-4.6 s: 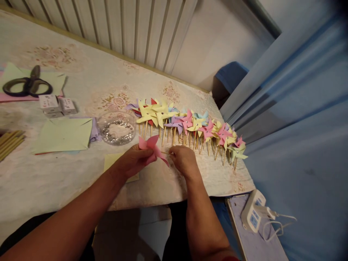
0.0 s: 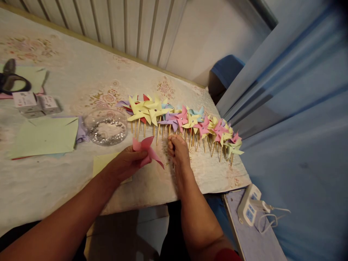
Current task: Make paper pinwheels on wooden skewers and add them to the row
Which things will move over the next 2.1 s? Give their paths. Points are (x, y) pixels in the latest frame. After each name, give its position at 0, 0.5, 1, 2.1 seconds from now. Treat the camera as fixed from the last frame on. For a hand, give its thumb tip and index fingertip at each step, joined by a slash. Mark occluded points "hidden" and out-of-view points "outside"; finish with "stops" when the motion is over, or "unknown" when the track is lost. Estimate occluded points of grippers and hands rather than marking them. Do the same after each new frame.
thin wooden skewer: (172, 154) (171, 154) (172, 154) (163, 157)
right hand: (171, 137)/(171, 139) (170, 140)/(168, 136) (170, 139)/(167, 137) (161, 144)/(162, 142)

